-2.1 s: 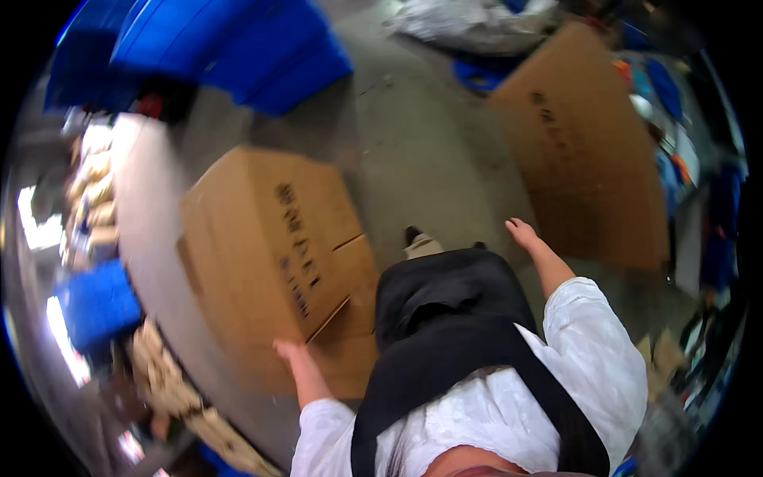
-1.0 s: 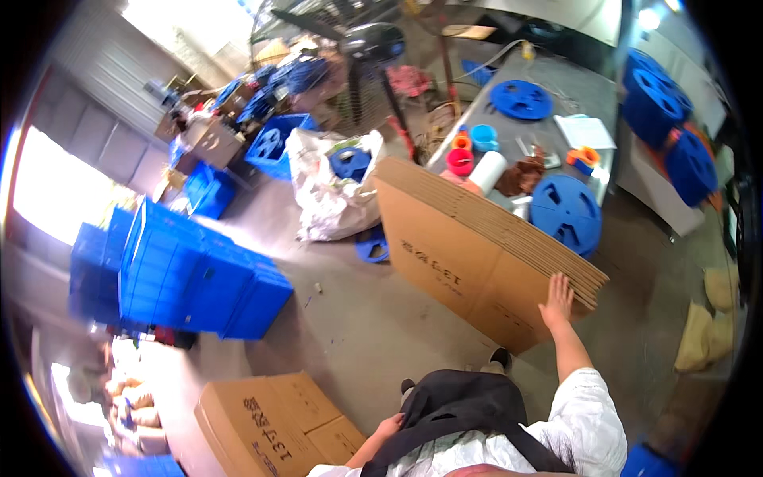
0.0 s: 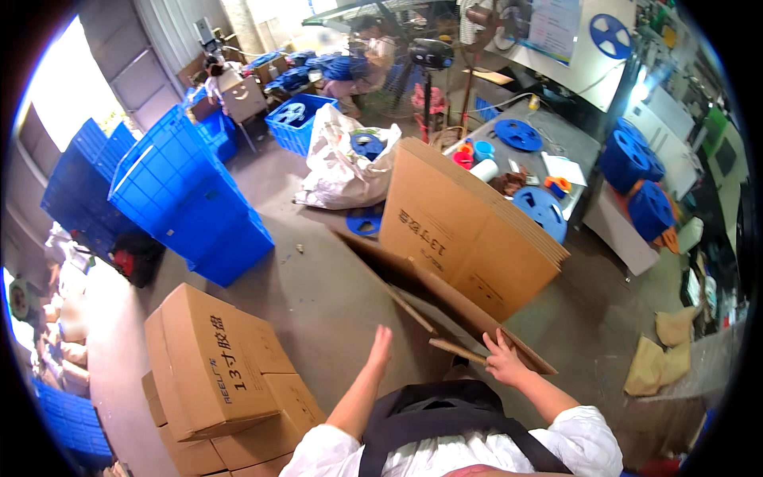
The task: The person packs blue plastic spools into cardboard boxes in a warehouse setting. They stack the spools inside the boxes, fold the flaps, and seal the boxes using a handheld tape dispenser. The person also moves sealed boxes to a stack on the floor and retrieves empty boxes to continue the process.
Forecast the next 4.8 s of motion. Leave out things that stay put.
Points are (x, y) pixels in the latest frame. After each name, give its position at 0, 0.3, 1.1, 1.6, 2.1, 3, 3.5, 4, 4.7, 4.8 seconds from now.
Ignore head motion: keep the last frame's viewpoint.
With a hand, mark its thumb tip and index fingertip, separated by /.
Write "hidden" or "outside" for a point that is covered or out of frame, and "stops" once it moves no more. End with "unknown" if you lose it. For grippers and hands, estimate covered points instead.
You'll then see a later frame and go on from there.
brown cardboard box: (441, 304) (462, 364) (598, 361) (597, 326) (587, 335) (571, 354) (584, 344) (592, 301) (601, 282) (598, 284)
left hand: (390, 334)/(382, 332) (417, 363)/(387, 345) (574, 414)/(568, 384) (600, 369)/(586, 349) (584, 291)/(587, 280) (587, 280)/(582, 272) (596, 269)/(591, 271) (588, 240)/(582, 238) (596, 249)/(590, 245) (596, 251)/(589, 247)
right hand: (487, 372)/(491, 368) (518, 444)/(518, 441) (623, 435)/(636, 419) (620, 384)/(633, 374) (613, 364)/(623, 363) (665, 363)/(666, 362) (626, 378)/(630, 385) (637, 327)/(647, 325) (561, 198)/(563, 184) (554, 199)/(556, 190)

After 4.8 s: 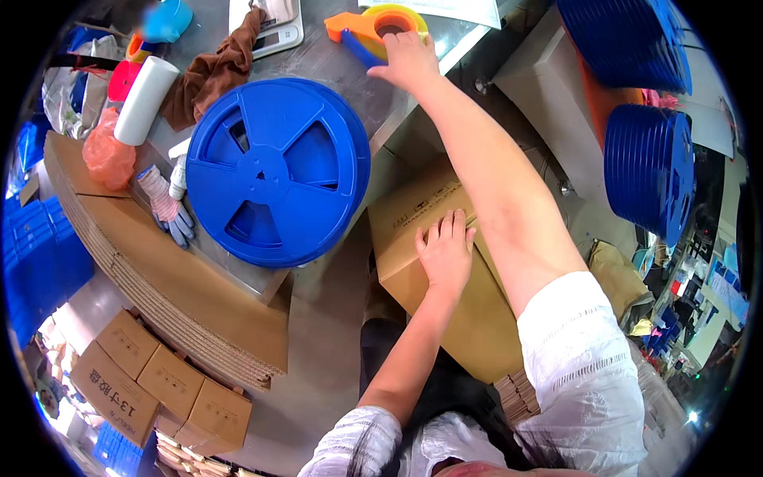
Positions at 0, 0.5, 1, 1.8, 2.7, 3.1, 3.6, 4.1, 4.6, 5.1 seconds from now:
brown cardboard box: (459, 286) (474, 277) (480, 274) (475, 279) (452, 281) (463, 288) (458, 285) (458, 267) (473, 275) (500, 328)
orange and blue tape dispenser: (379, 33) (553, 276) (506, 308) (494, 298) (558, 372) (550, 372) (524, 349) (556, 341) (558, 345) (548, 430)
left hand: (470, 232)/(457, 213) (458, 251)/(447, 233) (467, 269)/(463, 260) (420, 219)/(408, 205) (486, 228)/(488, 202) (532, 340)/(546, 322) (528, 337)/(543, 318) (531, 334)/(547, 319) (450, 209)/(441, 214) (428, 396)/(434, 367)
right hand: (377, 69)/(391, 40) (592, 280)/(556, 257) (524, 315)/(516, 307) (502, 312)/(508, 299) (558, 386)/(558, 374) (548, 386)/(549, 375) (517, 352)/(522, 349) (549, 337)/(542, 337) (549, 338)/(543, 336) (539, 418)/(537, 407)

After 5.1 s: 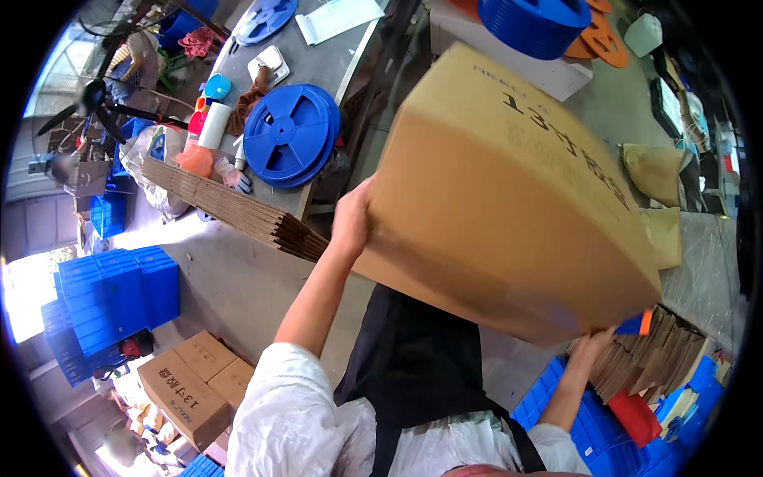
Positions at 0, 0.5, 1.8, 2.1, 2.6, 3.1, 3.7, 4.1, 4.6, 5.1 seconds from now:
brown cardboard box: (507, 203) (477, 211) (519, 208) (446, 114) (647, 139) stops
orange and blue tape dispenser: (635, 323) (496, 368) (321, 55) (321, 55) (321, 55) (321, 55) (321, 55) hidden hidden hidden
small stack of blue spools: (291, 135) (291, 135) (291, 135) (291, 135) (291, 135) (285, 135) (394, 142) (534, 293) (640, 290) (628, 310)
left hand: (369, 182)/(386, 180) (366, 292)/(372, 291) (432, 203)/(427, 175) (373, 87)/(362, 65) (329, 173)/(308, 166) (324, 179)/(297, 169) (266, 180)/(302, 162) (489, 231)/(488, 245) (628, 202)/(617, 209) (634, 215)/(633, 211)
right hand: (618, 312)/(613, 304) (491, 382)/(495, 375) (495, 242)/(525, 240) (406, 197)/(423, 165) (327, 185)/(335, 155) (307, 131)/(314, 131) (495, 167)/(483, 151) (574, 337)/(571, 314) (646, 332)/(634, 333) (645, 344)/(627, 356)

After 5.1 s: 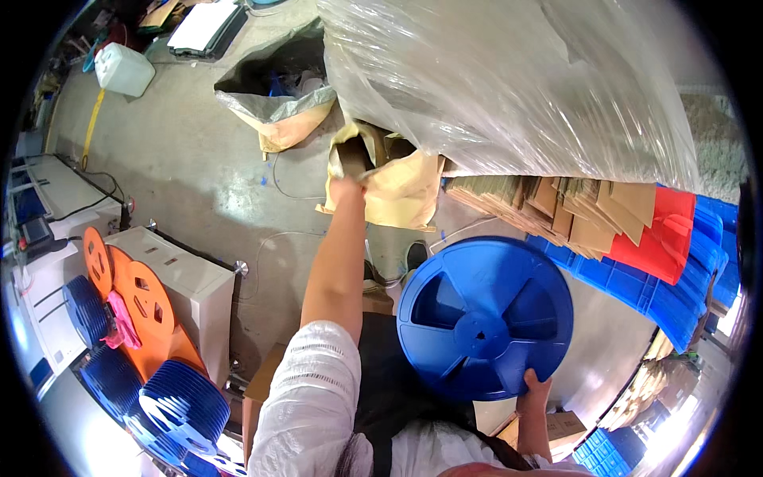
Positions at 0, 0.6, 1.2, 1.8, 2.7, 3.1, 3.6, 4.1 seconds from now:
small stack of blue spools: (484, 320) (435, 201) (391, 290) (527, 223) (387, 295) (366, 299) (374, 280) hidden
yellow paper sack: (384, 176) (378, 294) (364, 314) (387, 311) (358, 325) (347, 309) (397, 327) (343, 319)
left hand: (351, 180)/(345, 174) (368, 372)/(355, 366) (355, 360)/(363, 338) (357, 298)/(349, 296) (349, 263)/(347, 254) (346, 277)/(340, 277) (325, 261)/(323, 259) (317, 257)/(284, 227)
right hand: (527, 371)/(536, 351) (493, 285)/(513, 249) (430, 317)/(429, 295) (573, 319)/(586, 291) (427, 319)/(413, 295) (438, 335)/(429, 311) (477, 279)/(481, 268) (462, 227)/(465, 182)

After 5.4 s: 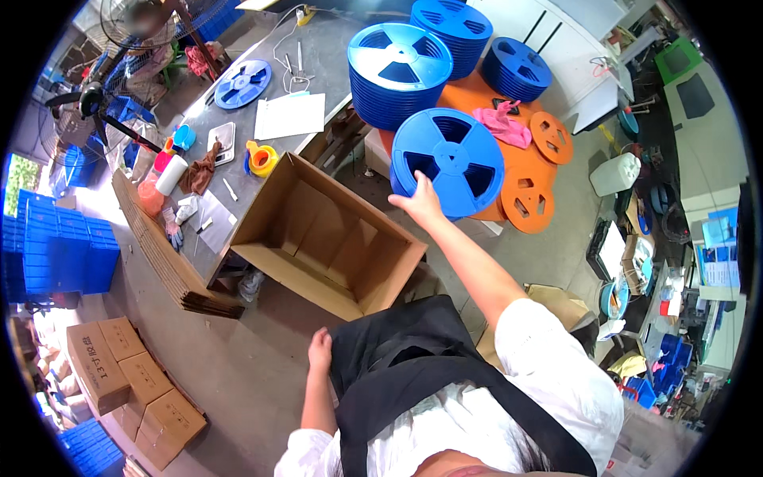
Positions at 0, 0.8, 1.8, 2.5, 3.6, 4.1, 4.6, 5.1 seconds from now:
tall stack of blue spools: (447, 163) (454, 194) (478, 192) (489, 248) (510, 245) (526, 243) (533, 236) (530, 225)
blue plastic spool: hidden hidden hidden (479, 241) (407, 223) (407, 233) (398, 232) (318, 268)
left hand: (328, 334)/(325, 328) (391, 378)/(386, 376) (343, 328)/(340, 323) (402, 270)/(401, 259) (406, 244)/(427, 230) (386, 255)/(429, 236) (375, 249)/(416, 221) (309, 302)/(335, 256)
right hand: (392, 198)/(418, 172) (399, 210)/(408, 208) (530, 169)/(506, 164) (578, 252)/(550, 240) (565, 256)/(538, 235) (581, 258)/(559, 235) (599, 262)/(577, 232) (604, 246)/(600, 245)

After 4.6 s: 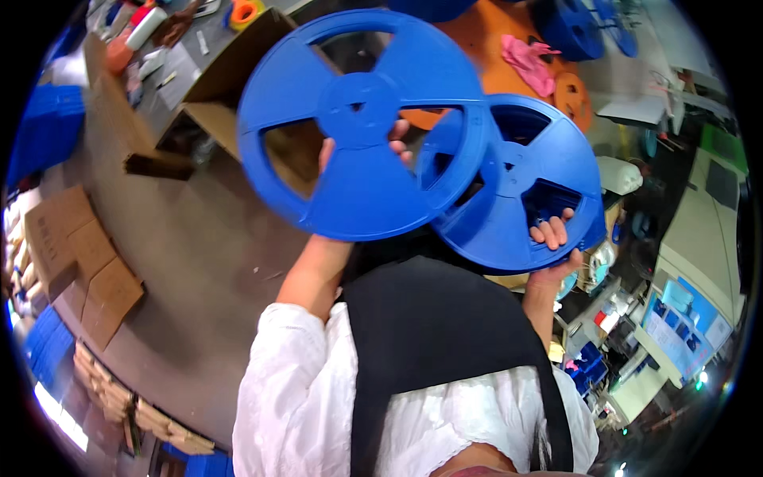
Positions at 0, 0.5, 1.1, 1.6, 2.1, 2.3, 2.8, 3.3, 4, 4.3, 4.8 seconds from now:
tall stack of blue spools: (515, 182) (521, 170) (492, 153) (497, 178) (503, 174) (497, 174) (517, 164) (519, 144) (499, 165) (498, 172) (500, 174)
blue plastic spool: (361, 119) (248, 144) (452, 143) (328, 117) (332, 120) (333, 111) (275, 117) (257, 146) (410, 146) (324, 133) (298, 141)
left hand: (326, 133)/(388, 113) (228, 185)/(275, 132) (458, 180)/(429, 125) (299, 151)/(350, 126) (301, 164)/(357, 128) (305, 136)/(364, 106) (246, 159)/(297, 123) (256, 175)/(290, 138) (422, 185)/(436, 162) (325, 162)/(353, 139) (275, 184)/(321, 144)
right hand: (578, 254)/(569, 209) (592, 244)/(589, 241) (514, 223)/(494, 184) (537, 209)/(515, 180) (556, 216)/(538, 183) (560, 215)/(540, 186) (595, 254)/(584, 213) (603, 244)/(596, 201) (452, 229)/(454, 178) (530, 210)/(514, 176) (545, 212)/(531, 180)

